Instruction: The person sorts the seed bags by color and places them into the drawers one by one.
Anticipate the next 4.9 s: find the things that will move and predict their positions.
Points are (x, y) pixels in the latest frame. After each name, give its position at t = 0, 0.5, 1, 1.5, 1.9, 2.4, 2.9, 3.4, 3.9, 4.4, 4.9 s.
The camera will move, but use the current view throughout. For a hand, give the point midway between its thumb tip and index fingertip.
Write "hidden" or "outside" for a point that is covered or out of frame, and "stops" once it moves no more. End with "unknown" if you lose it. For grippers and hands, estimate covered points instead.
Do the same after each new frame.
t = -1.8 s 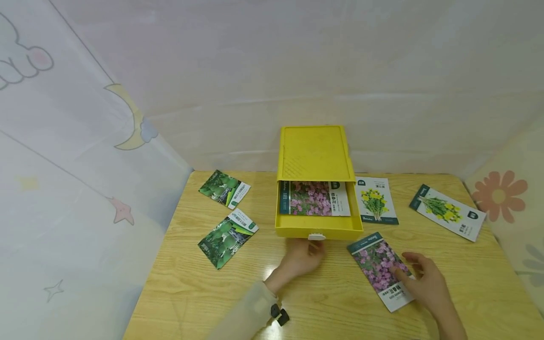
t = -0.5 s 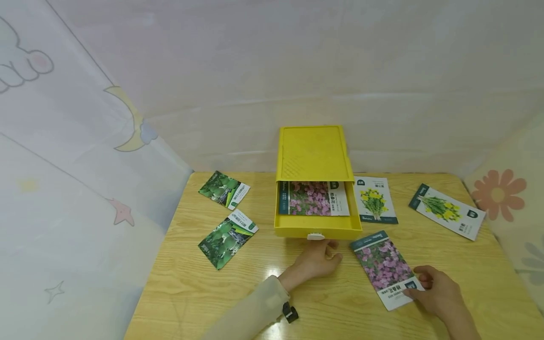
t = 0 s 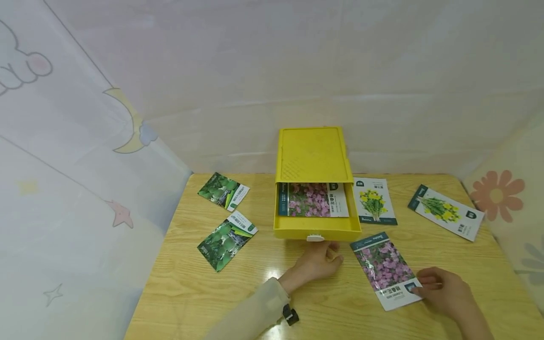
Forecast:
pink flower seed bag: (387, 271) (390, 273) (387, 278) (381, 284) (374, 286) (361, 282) (343, 278) (334, 278) (330, 280) (327, 280) (324, 279)
left hand: (347, 255) (354, 254) (358, 254) (355, 257) (349, 266) (336, 266) (319, 268) (310, 270) (303, 274) (297, 277) (294, 274)
right hand: (422, 284) (427, 279) (423, 280) (414, 279) (408, 275) (400, 268) (385, 275) (373, 284) (370, 281) (367, 280) (366, 278)

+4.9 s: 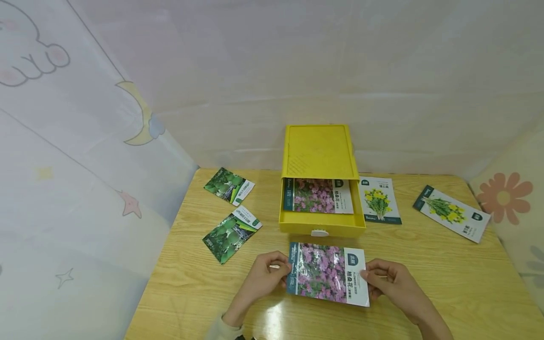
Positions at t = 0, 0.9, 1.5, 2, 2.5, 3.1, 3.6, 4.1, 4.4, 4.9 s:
pink flower seed bag: (327, 274) (324, 271) (324, 270) (324, 269) (323, 262) (325, 244) (324, 230) (323, 222) (323, 218) (324, 207)
left hand: (298, 268) (292, 266) (291, 264) (289, 263) (288, 257) (289, 240) (287, 229) (286, 221) stops
right hand: (369, 275) (368, 272) (368, 270) (370, 270) (372, 263) (374, 246) (373, 240) (372, 239) (373, 236) (372, 225)

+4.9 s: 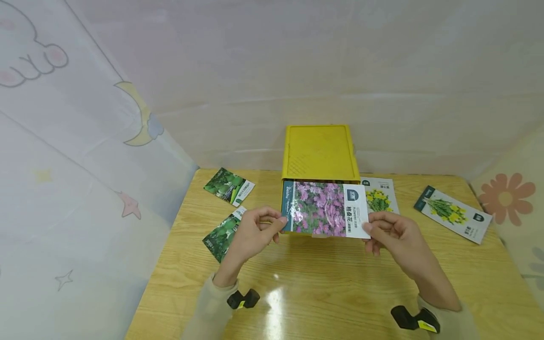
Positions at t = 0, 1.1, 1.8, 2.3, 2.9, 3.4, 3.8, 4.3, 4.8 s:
pink flower seed bag: (325, 209) (324, 201) (323, 196) (322, 195) (322, 195) (321, 199) stops
left hand: (290, 221) (293, 212) (293, 207) (291, 205) (290, 202) (288, 202) (285, 194) (287, 168) (294, 166)
right hand: (373, 227) (370, 214) (368, 215) (366, 211) (367, 208) (370, 209) (373, 214) (358, 234) (331, 246)

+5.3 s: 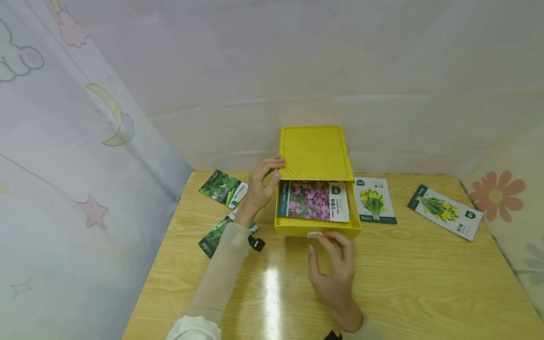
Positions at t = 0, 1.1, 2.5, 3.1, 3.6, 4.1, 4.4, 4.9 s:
yellow drawer with white handle: (317, 211) (317, 211) (317, 204) (316, 200) (317, 198) (316, 195) stops
right hand: (320, 242) (315, 237) (314, 226) (315, 218) (314, 213) (313, 208) (313, 207) (313, 201)

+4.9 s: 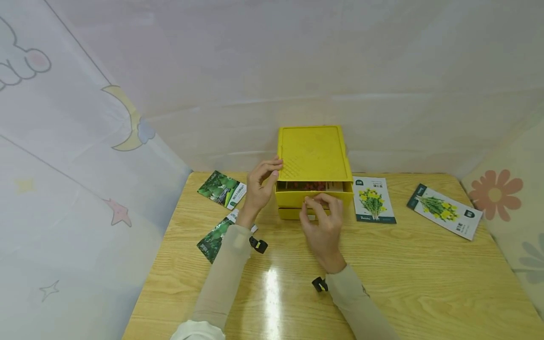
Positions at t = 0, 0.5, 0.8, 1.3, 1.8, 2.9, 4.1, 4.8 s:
yellow drawer with white handle: hidden (296, 204) (296, 204) (296, 204) (296, 204) (296, 204) (309, 204) (312, 205)

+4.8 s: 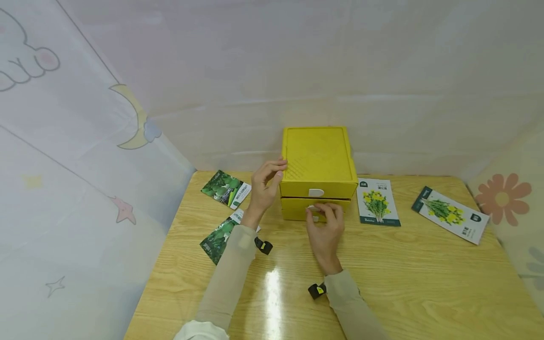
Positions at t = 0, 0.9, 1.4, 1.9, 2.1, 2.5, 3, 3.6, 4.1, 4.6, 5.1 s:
yellow drawer with white handle: (315, 206) (315, 208) (316, 209) (316, 210) (315, 211) (316, 212) (316, 215) (316, 217) stops
right hand: (317, 210) (317, 214) (317, 218) (316, 222) (316, 224) (317, 229) (316, 233) (316, 240) (317, 245) stops

